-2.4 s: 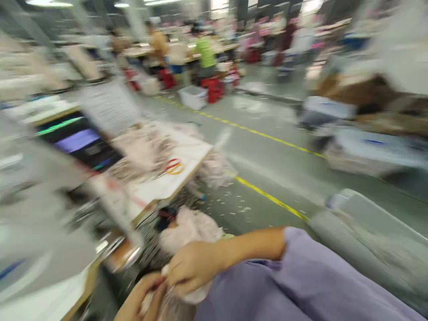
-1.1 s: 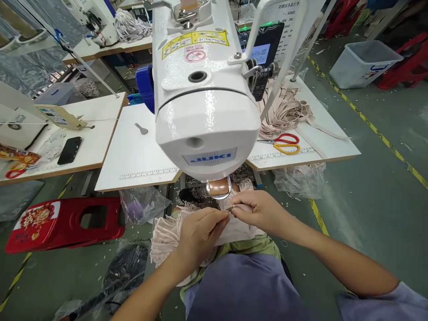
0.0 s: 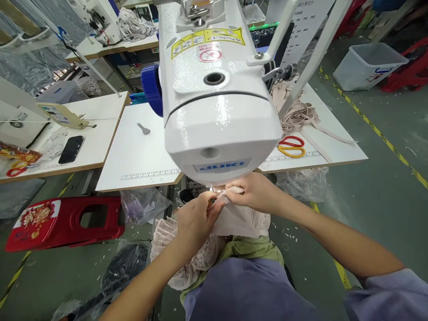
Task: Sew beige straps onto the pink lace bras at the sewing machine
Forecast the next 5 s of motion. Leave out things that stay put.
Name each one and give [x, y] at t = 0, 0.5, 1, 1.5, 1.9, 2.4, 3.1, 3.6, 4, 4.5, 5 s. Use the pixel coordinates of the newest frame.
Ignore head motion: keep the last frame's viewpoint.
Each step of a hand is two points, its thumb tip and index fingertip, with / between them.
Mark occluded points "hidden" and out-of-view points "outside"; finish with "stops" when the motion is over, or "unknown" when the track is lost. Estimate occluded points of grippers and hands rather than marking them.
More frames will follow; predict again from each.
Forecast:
pink lace bra: [239, 218] [233, 215] [227, 215] [240, 210] [241, 208] [240, 208] [233, 206] [231, 235] [224, 225] [226, 219] [241, 221]
left hand: [218, 201]/[216, 201] [211, 203]/[220, 195] [208, 202]/[221, 196] [216, 201]/[222, 191] [217, 200]/[223, 192] [216, 200]/[223, 188] [210, 200]/[212, 195] [213, 222]/[212, 234] [195, 213]/[195, 219] [214, 217]/[213, 228] [221, 211]/[218, 225]
right hand: [231, 197]/[236, 204] [227, 193]/[224, 190] [235, 199]/[237, 181] [235, 183]/[225, 184] [233, 182]/[219, 179] [234, 182]/[221, 175] [234, 184]/[225, 168] [222, 249]/[233, 259] [206, 206]/[208, 205] [225, 223]/[220, 220] [224, 220]/[219, 222]

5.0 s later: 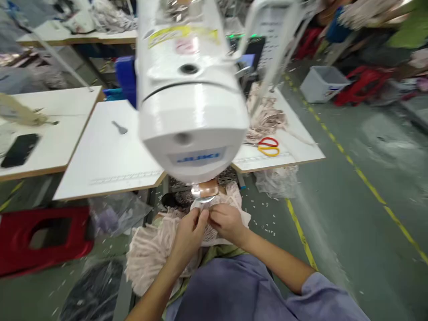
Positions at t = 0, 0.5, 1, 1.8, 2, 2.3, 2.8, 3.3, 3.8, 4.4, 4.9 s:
pink lace bra: [224, 218] [221, 220] [218, 222] [214, 222] [214, 223] [213, 220] [219, 221] [221, 216] [229, 210] [223, 199] [225, 200]
red and yellow scissors: [265, 146] [261, 150] [232, 232] [226, 230] [220, 227] [222, 226] [258, 164] [265, 147] stops
left hand: [204, 210]/[201, 224] [191, 210]/[189, 222] [199, 210]/[199, 223] [196, 209]/[198, 225] [196, 208]/[198, 222] [196, 208]/[197, 222] [186, 209]/[190, 204] [211, 217]/[209, 228] [210, 204]/[211, 198] [202, 195]/[206, 191] [203, 195]/[206, 191]
right hand: [207, 219]/[203, 221] [265, 151]/[263, 144] [238, 237]/[232, 224] [231, 238]/[224, 222] [223, 232]/[216, 218] [225, 228]/[218, 219] [254, 164]/[257, 162] [223, 258]/[213, 221] [220, 178]/[224, 182] [213, 166]/[219, 171] [211, 167]/[212, 170]

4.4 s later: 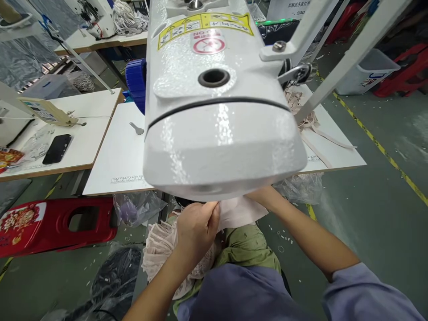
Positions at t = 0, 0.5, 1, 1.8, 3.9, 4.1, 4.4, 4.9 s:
pink lace bra: [239, 212] [241, 213] [234, 213] [238, 212] [238, 221] [246, 216] [256, 234] [239, 245]
beige strap: hidden hidden hidden hidden hidden hidden [271, 134] [267, 201]
left hand: [216, 205]/[220, 200] [217, 206]/[220, 200] [213, 207]/[216, 202] [217, 206]/[219, 201] [182, 208]/[178, 213] [249, 247]/[246, 220] [256, 244]/[242, 250] [229, 225]/[214, 241]

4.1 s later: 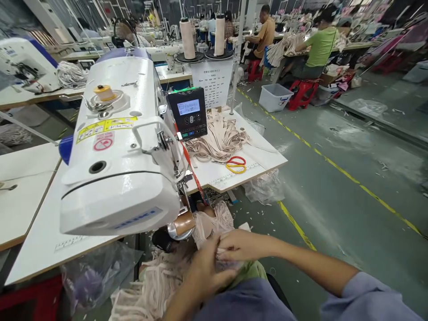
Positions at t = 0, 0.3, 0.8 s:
pink lace bra: [215, 234] [224, 248] [206, 265]
beige strap: hidden [219, 155] [220, 213]
left hand: [222, 265]/[217, 238] [223, 257]/[216, 271] [193, 249]/[184, 272]
right hand: [227, 237]/[222, 227] [220, 162]/[217, 161] [217, 226]/[215, 220]

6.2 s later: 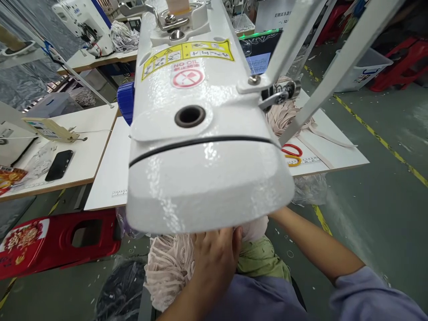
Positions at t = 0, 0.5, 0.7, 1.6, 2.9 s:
pink lace bra: [250, 230] [240, 227] [235, 225] [232, 226] [240, 247]
red and yellow scissors: [290, 154] [290, 154] [290, 154] [290, 154] [290, 185]
left hand: [235, 226]/[233, 205] [214, 222]/[205, 204] [199, 213]/[201, 201] [201, 213]/[204, 208] [224, 246]/[233, 254]

